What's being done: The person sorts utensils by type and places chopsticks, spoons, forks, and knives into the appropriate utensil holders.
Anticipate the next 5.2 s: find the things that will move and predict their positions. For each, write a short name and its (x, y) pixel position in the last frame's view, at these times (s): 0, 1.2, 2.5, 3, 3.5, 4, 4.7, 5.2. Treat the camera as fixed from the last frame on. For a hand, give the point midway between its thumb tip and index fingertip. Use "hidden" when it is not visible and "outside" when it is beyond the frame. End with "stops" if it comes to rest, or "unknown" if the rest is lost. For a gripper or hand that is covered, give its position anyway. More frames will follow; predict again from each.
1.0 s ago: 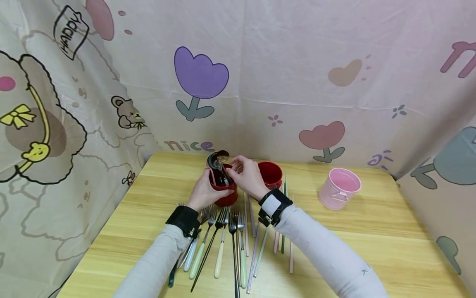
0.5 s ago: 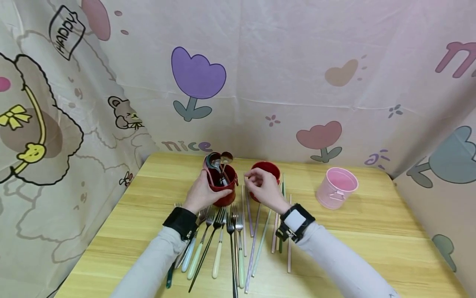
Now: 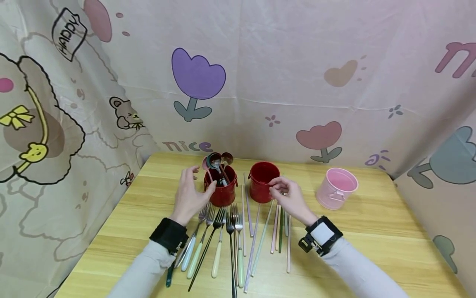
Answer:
pink bucket: (337, 188) (337, 188) (337, 187) (332, 193) stops
pink chopstick: (276, 221) (276, 221) (276, 221) (282, 216) (282, 216) (290, 190) (317, 152) (327, 163)
left hand: (203, 176) (269, 218) (274, 225) (274, 224) (275, 223) (281, 200) (316, 164) (323, 176)
right hand: (266, 189) (346, 192) (339, 180) (333, 187) (332, 189) (330, 189) stops

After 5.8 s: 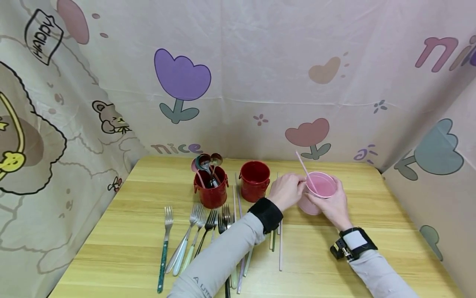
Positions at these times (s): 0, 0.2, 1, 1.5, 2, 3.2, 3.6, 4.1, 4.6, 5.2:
pale blue chopstick: (248, 262) (248, 262) (248, 262) (248, 262) (258, 235) (266, 221) (270, 205) (289, 172) (298, 156) (303, 161)
left hand: (303, 184) (294, 190) (253, 222) (251, 235) (252, 237) (259, 226) (265, 208) (285, 180) (297, 164) (303, 167)

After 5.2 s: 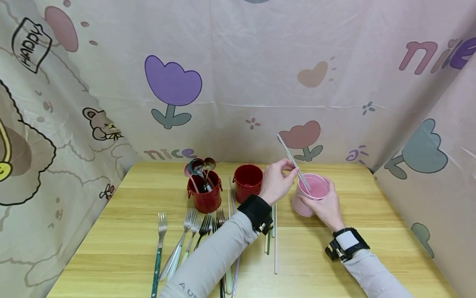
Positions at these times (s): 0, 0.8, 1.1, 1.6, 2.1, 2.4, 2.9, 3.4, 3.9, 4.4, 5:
pale blue chopstick: (294, 163) (304, 171) stops
purple chopstick: (237, 268) (237, 268) (237, 268) (237, 268) (237, 268) (239, 253) (240, 253) (243, 252) (246, 249) (253, 234) (271, 192)
left hand: (295, 169) (285, 189) (269, 200) (237, 216) (235, 234) (237, 239) (238, 241) (240, 247) (240, 248) (251, 231) (268, 197)

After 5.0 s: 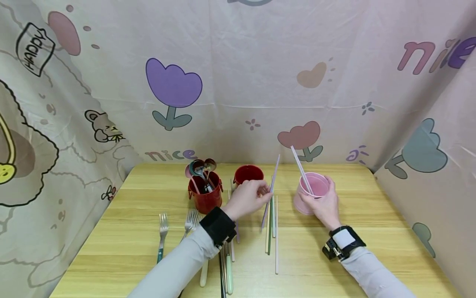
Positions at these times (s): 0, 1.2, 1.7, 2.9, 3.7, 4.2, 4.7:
purple chopstick: (271, 191) (295, 164) (301, 171) stops
yellow chopstick: (267, 228) (267, 228) (267, 228) (268, 218) (264, 215) (264, 214) (270, 205)
left hand: (268, 197) (293, 170) (279, 185) (265, 219) (262, 223) (263, 220) (264, 210)

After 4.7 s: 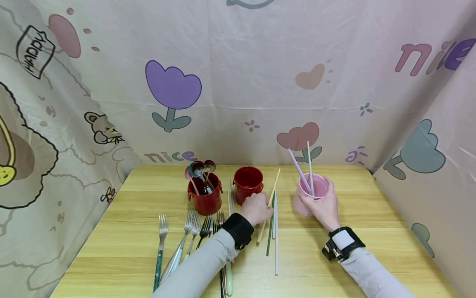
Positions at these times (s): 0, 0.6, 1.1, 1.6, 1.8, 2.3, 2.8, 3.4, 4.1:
yellow chopstick: (269, 206) (273, 179) (282, 157) (296, 156) (297, 159) (298, 165) (298, 174) stops
left hand: (264, 211) (270, 189) (282, 167) (294, 161) (296, 162) (296, 171) (288, 188) (269, 210) (267, 220)

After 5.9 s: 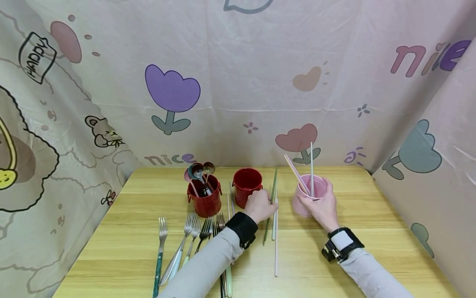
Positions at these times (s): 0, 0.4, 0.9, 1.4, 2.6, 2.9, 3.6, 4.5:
dark green chopstick: (271, 206) (274, 187) (276, 165) (288, 162) (295, 175) stops
pale blue chopstick: (274, 218) (274, 218) (274, 218) (274, 218) (274, 218) (274, 218) (274, 207) (270, 206)
left hand: (268, 207) (270, 191) (274, 173) (287, 166) (282, 194) (276, 201) (274, 214) (268, 218)

